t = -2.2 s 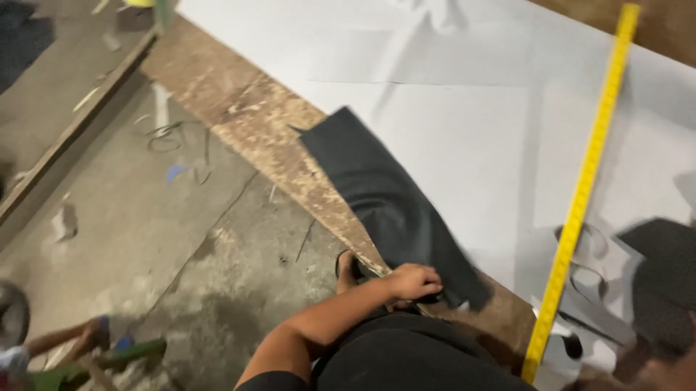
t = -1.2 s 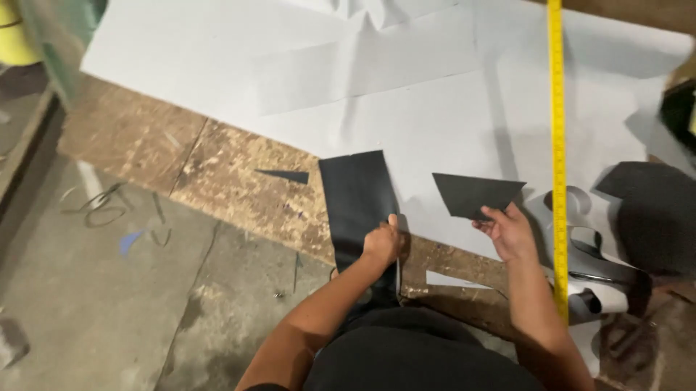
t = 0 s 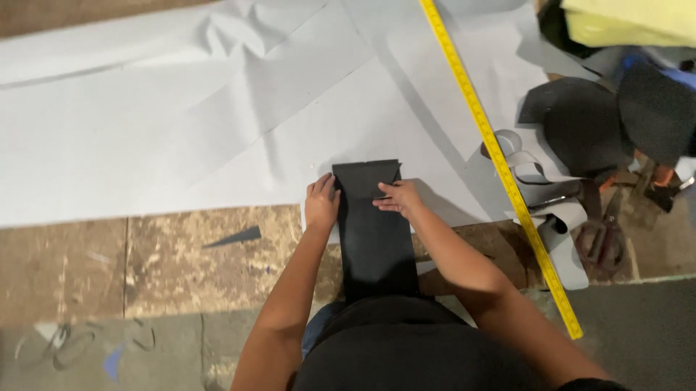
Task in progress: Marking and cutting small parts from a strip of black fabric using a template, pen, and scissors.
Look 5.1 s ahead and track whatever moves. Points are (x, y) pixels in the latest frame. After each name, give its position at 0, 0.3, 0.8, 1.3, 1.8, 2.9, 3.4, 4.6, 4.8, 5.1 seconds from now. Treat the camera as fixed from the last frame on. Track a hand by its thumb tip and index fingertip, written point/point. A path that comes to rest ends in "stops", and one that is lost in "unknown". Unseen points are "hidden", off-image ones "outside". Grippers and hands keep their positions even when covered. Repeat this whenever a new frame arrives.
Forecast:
long black fabric strip: (375, 234) (372, 214) stops
black and silver pen: (549, 202) (549, 202) (549, 202) (549, 202) (549, 202) (549, 202) (549, 202) (579, 198) (482, 182) (357, 189)
left hand: (338, 191)/(334, 176) (341, 184)/(335, 171) (343, 182)/(336, 168) (339, 180)/(334, 166) (342, 176)/(335, 163) (344, 178)/(339, 164) (342, 177)/(327, 153) (354, 172)/(379, 167) (355, 175)/(379, 170) (355, 179)/(377, 171)
right hand: (379, 182)/(391, 184) (374, 180)/(394, 182) (373, 179)/(397, 181) (370, 179)/(396, 160) (372, 178)/(397, 156) (381, 183)/(401, 165) (380, 185)/(399, 165) (569, 190)/(577, 185) (506, 183)/(505, 180) (351, 189)/(348, 185)

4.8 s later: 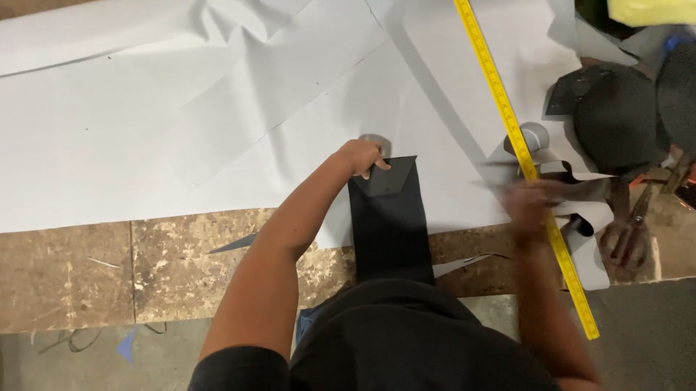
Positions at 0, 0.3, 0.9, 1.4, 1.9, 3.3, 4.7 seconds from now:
black trapezoid template: (387, 178) (385, 178) (383, 179) (381, 180) (381, 178) (382, 237) (378, 183)
black and silver pen: (500, 188) (367, 195) (367, 202) (400, 203) (426, 169) (431, 225) (424, 176)
left hand: (363, 174)/(389, 169) (363, 178)/(387, 170) (368, 178)/(384, 169) (371, 177)/(375, 166) (375, 176)/(373, 165) (356, 258)/(359, 249) (348, 200)/(352, 195)
right hand: (529, 194)/(528, 189) (363, 198)/(359, 193) (360, 204)/(358, 201) (392, 201)/(387, 199) (422, 166)/(417, 163) (407, 248)/(414, 240) (403, 196)/(408, 188)

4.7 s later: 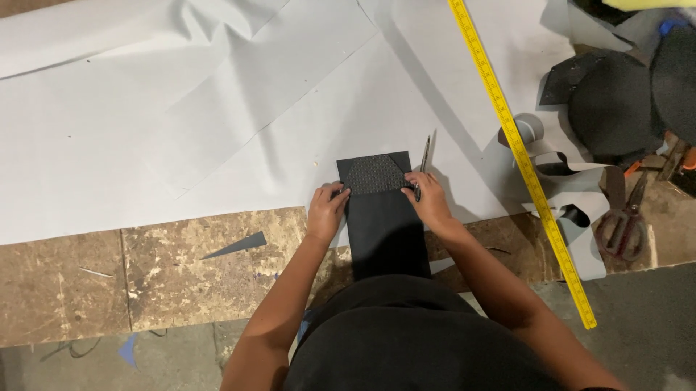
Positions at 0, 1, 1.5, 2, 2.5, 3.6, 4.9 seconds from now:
black and silver pen: (423, 167) (423, 168) (430, 163) (411, 155) (425, 185) (423, 154) (416, 167)
left hand: (346, 195)/(350, 189) (344, 196)/(349, 191) (379, 197)/(389, 179) (377, 201)/(385, 175) (380, 202)/(385, 177) (349, 191)/(360, 184) (350, 198)/(360, 188)
right hand: (401, 189)/(407, 180) (402, 190)/(408, 180) (411, 176)/(416, 163) (407, 147)/(400, 152) (418, 177)/(417, 190) (418, 152)/(411, 148) (406, 188)/(406, 176)

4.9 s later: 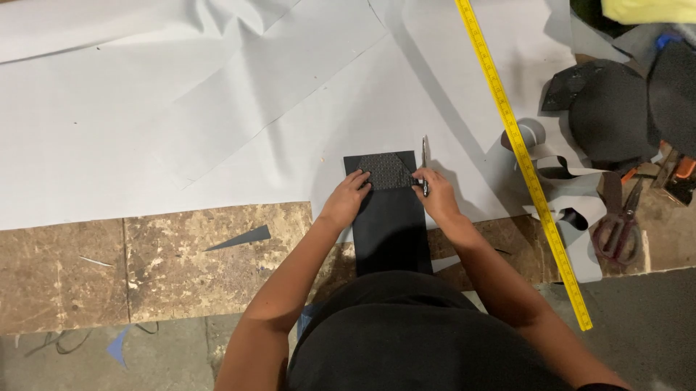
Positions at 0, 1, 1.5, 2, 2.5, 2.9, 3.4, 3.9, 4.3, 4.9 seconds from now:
black trapezoid template: (383, 173) (387, 168) (384, 166) (382, 166) (383, 170) (370, 169) (385, 171) (396, 245) (392, 253) (389, 220)
black and silver pen: (424, 167) (426, 155) (433, 170) (426, 167) (356, 161) (369, 137) (397, 136) (428, 224) (430, 250) (422, 219)
left hand: (358, 196)/(368, 186) (386, 191)/(390, 181) (387, 196)/(400, 178) (385, 199)/(400, 179) (389, 198)/(395, 181) (390, 195)/(400, 176) (388, 187)/(397, 170) (374, 236)/(382, 233) (365, 258)/(371, 252) (361, 218)/(360, 208)
right hand: (413, 188)/(414, 176) (426, 150)/(416, 148) (427, 162)/(421, 173) (414, 162)/(417, 176) (347, 156)/(355, 177) (361, 141)/(368, 155) (384, 138)/(385, 136) (417, 242)/(419, 234) (398, 273)/(413, 258) (395, 237)/(406, 220)

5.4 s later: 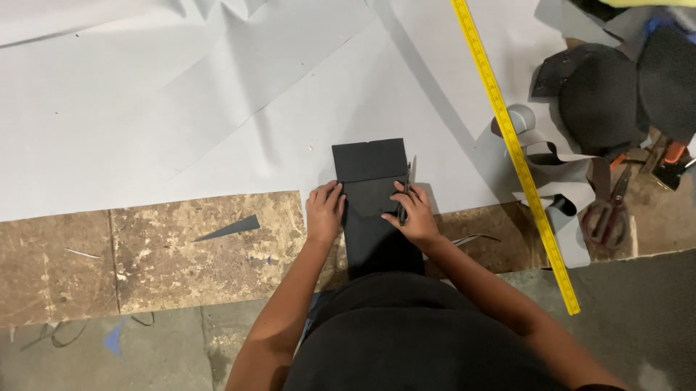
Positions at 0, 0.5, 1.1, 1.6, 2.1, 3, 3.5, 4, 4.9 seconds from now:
black trapezoid template: (374, 197) (374, 195) (375, 195) (381, 193) (386, 186) (381, 189) (379, 191) (380, 192) (376, 217)
black and silver pen: (406, 194) (406, 194) (406, 192) (411, 208) (358, 202) (407, 210) (425, 181) (417, 214) (402, 194)
left hand: (344, 195)/(341, 185) (344, 195)/(342, 184) (347, 191)/(346, 182) (371, 186)/(377, 185) (361, 188)/(372, 187) (356, 186)/(379, 188) (358, 185)/(382, 186) (359, 187)/(377, 182) (362, 241)/(363, 211)
right hand: (380, 215)/(391, 198) (382, 214)/(392, 197) (383, 214)/(393, 197) (402, 209)/(397, 197) (343, 200)/(343, 195) (401, 213)/(393, 212) (425, 178)/(415, 176) (408, 209)/(402, 206) (399, 219)/(392, 200)

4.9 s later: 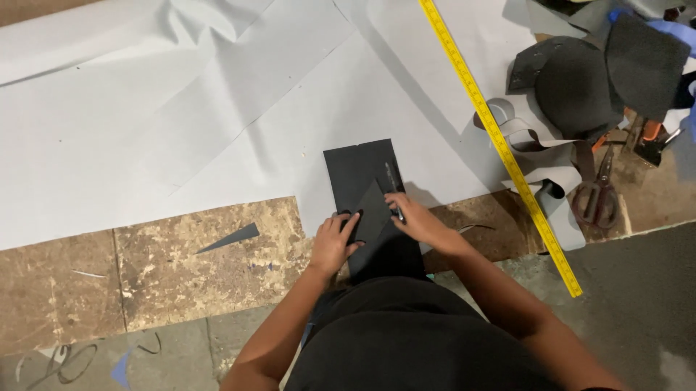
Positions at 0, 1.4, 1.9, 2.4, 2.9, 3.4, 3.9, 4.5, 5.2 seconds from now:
long black fabric strip: (370, 209) (348, 194) stops
black trapezoid template: (372, 218) (358, 207) (344, 184) (339, 174) (339, 174) (339, 173) (338, 173) (345, 171) (345, 172)
black and silver pen: (395, 193) (400, 186) (383, 169) (380, 160) stops
left hand: (361, 243)/(359, 214) (301, 187)/(297, 178) (321, 218)/(321, 211) (312, 201)/(314, 196) (310, 202)/(314, 196) (310, 201)/(314, 196) (309, 201)/(314, 196) (332, 186)/(335, 175) (334, 186)/(336, 177)
right hand: (394, 218)/(386, 200) (390, 211)/(390, 195) (372, 192)/(375, 181) (370, 182)/(372, 171) (369, 180)/(371, 169) (369, 178)/(369, 169) (370, 177)/(365, 170) (373, 177)/(367, 172) (376, 175)/(369, 172)

